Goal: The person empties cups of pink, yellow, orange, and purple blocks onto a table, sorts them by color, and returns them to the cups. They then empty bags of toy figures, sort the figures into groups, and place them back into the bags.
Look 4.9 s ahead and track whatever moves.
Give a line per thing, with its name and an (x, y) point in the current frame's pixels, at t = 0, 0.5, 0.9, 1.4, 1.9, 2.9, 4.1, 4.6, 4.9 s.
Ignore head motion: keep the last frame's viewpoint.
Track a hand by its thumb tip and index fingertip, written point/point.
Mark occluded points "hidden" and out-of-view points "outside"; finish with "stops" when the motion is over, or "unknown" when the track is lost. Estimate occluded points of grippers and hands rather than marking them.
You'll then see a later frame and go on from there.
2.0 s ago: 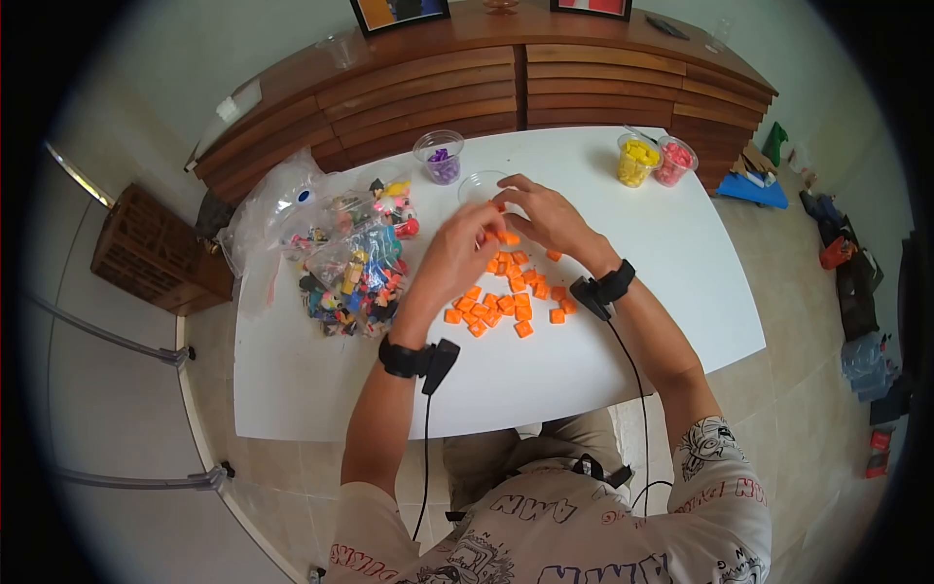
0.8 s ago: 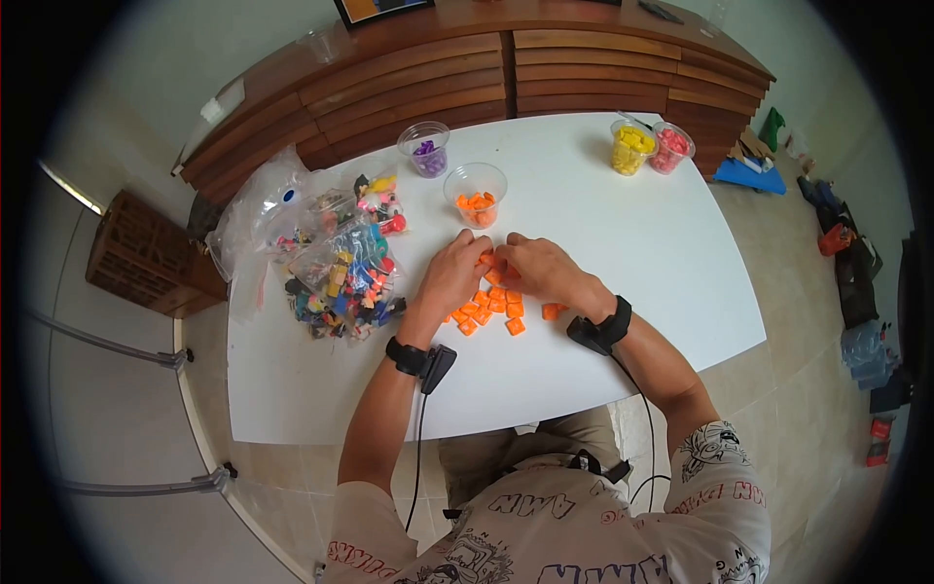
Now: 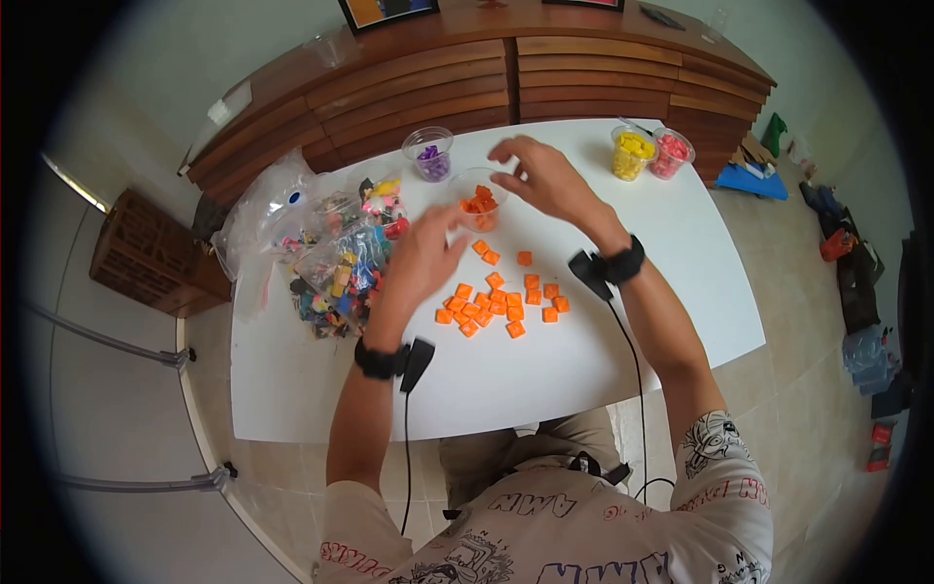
left hand: (465, 243)/(462, 218) (480, 314)/(476, 286) (480, 309)/(469, 295) (480, 287)/(471, 277) (456, 230)/(441, 212) (476, 202)/(466, 188) (479, 206)/(475, 190) (473, 258)/(464, 246) (478, 279)/(474, 253)
right hand: (497, 178)/(493, 158) (510, 287)/(514, 273) (512, 286)/(510, 274) (523, 275)/(519, 269) (514, 194)/(513, 176) (536, 292)/(533, 280) (536, 315)/(534, 296) (504, 203)/(500, 182) (510, 290)/(502, 264)

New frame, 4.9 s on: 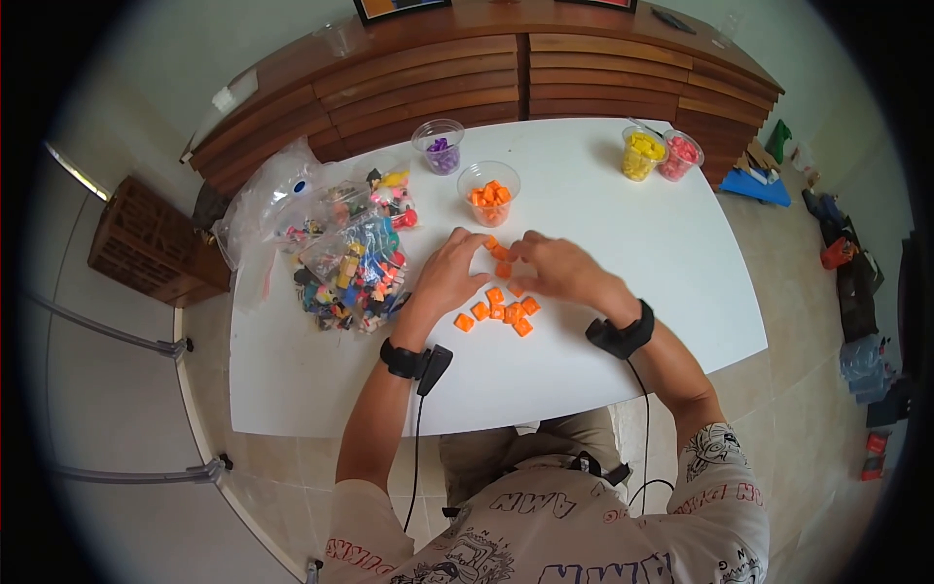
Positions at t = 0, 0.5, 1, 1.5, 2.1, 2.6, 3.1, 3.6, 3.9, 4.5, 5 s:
bunch of orange blocks: (499, 304) (501, 292) (502, 295) (507, 306) (501, 310) (498, 281) (504, 285) (514, 287) (494, 186) (489, 193) (489, 193)
left hand: (487, 274)/(484, 247) (486, 270)/(490, 252) (488, 265)/(488, 253) (468, 209)/(468, 190) (472, 331)/(470, 286) (489, 290)/(484, 269) (493, 276)/(485, 267) (470, 193)/(464, 169) (483, 279)/(478, 250) (482, 292)/(476, 278) (470, 201)/(466, 177)
right hand: (520, 285)/(512, 259) (523, 275)/(522, 263) (518, 287)/(516, 267) (512, 276)/(517, 269) (515, 203)/(515, 184) (524, 288)/(518, 266) (529, 281)/(527, 270) (536, 288)/(532, 274) (508, 185)/(508, 167) (508, 301)/(510, 287) (513, 163)/(511, 146)

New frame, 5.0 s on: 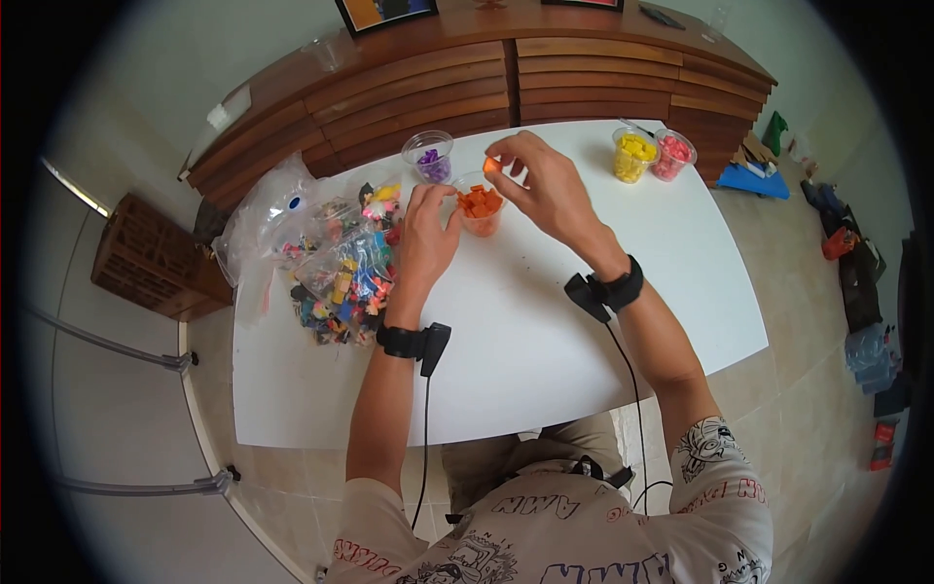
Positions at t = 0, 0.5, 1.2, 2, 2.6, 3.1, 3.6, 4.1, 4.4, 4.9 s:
clear plastic cup for orange blocks: (479, 203) (479, 203) (479, 203) (479, 203) (479, 203) (480, 199) (626, 197) (686, 193) stops
bunch of orange blocks: (480, 204) (480, 204) (480, 204) (480, 204) (480, 204) (480, 202) (626, 197) (688, 193) stops
left hand: (459, 213)/(454, 190) (473, 226)/(458, 193) (481, 247)/(451, 202) (472, 244)/(452, 207) (472, 243)/(452, 206) (466, 244)/(455, 208) (470, 243)/(468, 226) (470, 242)/(466, 221) (470, 241)/(464, 217) (450, 229)/(435, 207)
right hand: (497, 174)/(495, 157) (489, 225)/(486, 191) (507, 193)/(509, 165) (525, 203)/(518, 199) (527, 203)/(521, 199) (476, 228)/(492, 184) (616, 215)/(633, 186) (678, 211)/(696, 200) (570, 246)/(582, 204) (428, 178)/(450, 138)

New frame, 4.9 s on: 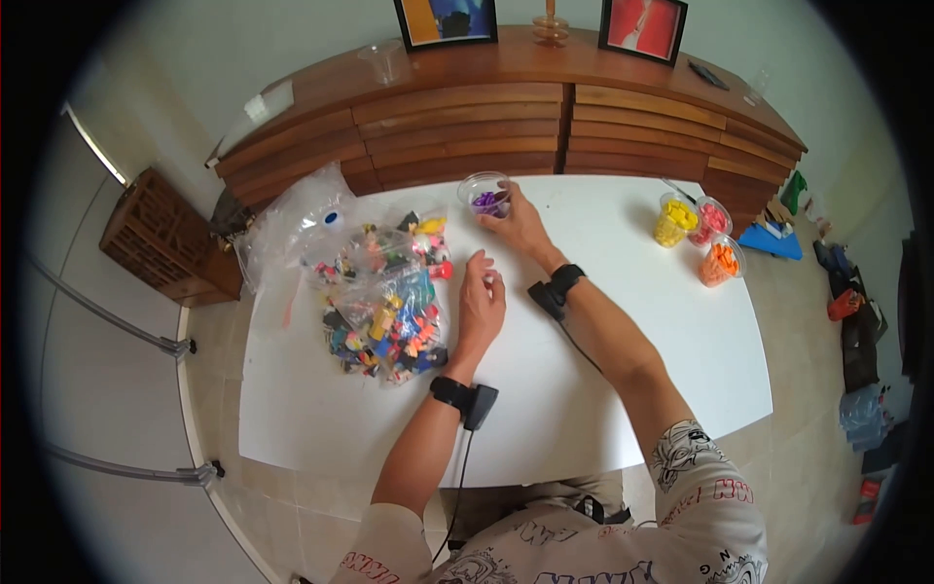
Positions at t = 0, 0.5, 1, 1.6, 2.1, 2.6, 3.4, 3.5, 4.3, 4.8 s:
clear plastic cup for purple blocks: (487, 199) (574, 334) (579, 324) (527, 262) (528, 267) (528, 267) (519, 246) (515, 245) (533, 269) (533, 269)
bunch of purple blocks: (489, 204) (580, 329) (549, 357) (555, 355) (544, 360) (548, 367) (556, 366) (554, 365) (544, 370) (544, 373)
left hand: (496, 275)/(484, 250) (509, 279)/(509, 276) (532, 345)/(530, 324) (540, 357)/(542, 335) (524, 347)/(522, 340) (520, 246)/(512, 238) (548, 357)/(548, 326) (542, 353)/(541, 329) (535, 316)/(529, 303) (500, 306)/(492, 292)
right hand: (479, 218)/(504, 180) (583, 353)/(565, 306) (598, 321)/(575, 301) (526, 292)/(536, 245) (560, 354)/(556, 335) (556, 269)/(554, 248) (511, 261)/(525, 196) (511, 271)/(517, 207) (547, 348)/(552, 329) (558, 352)/(556, 343)

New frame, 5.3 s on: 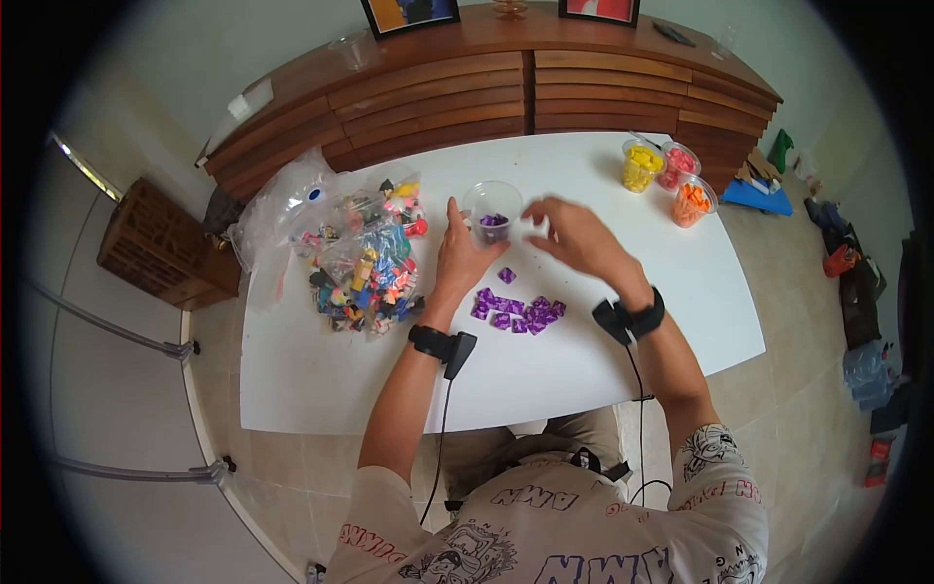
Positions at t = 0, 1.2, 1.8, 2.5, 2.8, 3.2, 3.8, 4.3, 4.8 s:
bunch of purple blocks: (517, 310) (516, 307) (510, 305) (508, 311) (507, 311) (498, 319) (498, 319) (506, 291) (512, 291)
left hand: (502, 243)/(452, 198) (512, 300)/(513, 287) (511, 302)/(502, 286) (492, 294)/(495, 277) (494, 281)/(497, 269) (479, 199)/(471, 186) (477, 330)/(484, 291) (496, 301)/(494, 282) (497, 307)/(490, 289)
right hand: (532, 243)/(527, 218) (523, 204)/(515, 196) (525, 303)/(519, 280) (544, 287)/(541, 279) (549, 289)/(542, 280) (548, 285)/(542, 280) (515, 248)/(507, 232) (523, 293)/(522, 276) (534, 291)/(532, 277)

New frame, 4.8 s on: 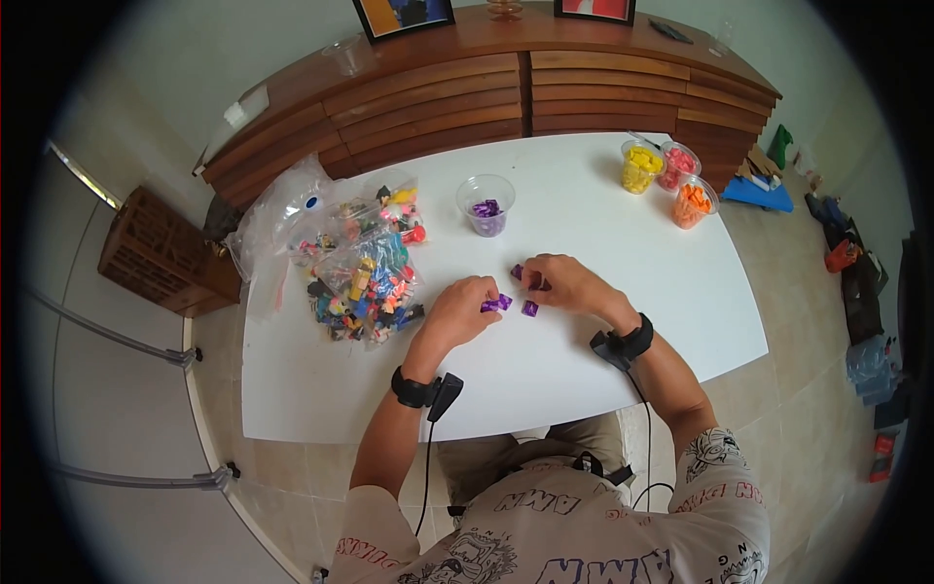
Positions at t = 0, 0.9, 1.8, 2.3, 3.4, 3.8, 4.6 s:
bunch of purple blocks: (511, 298) (486, 213) stops
left hand: (496, 314)/(489, 297) (486, 281)/(482, 251) (505, 323)/(506, 305) (489, 228)/(484, 209) (480, 292)/(474, 277) (491, 193)/(477, 174) (485, 255)/(482, 258)
right hand: (534, 297)/(532, 284) (532, 255)/(529, 243) (536, 319)/(531, 302) (522, 248)/(515, 230) (537, 245)/(538, 245) (543, 224)/(541, 229) (532, 226)/(535, 206)

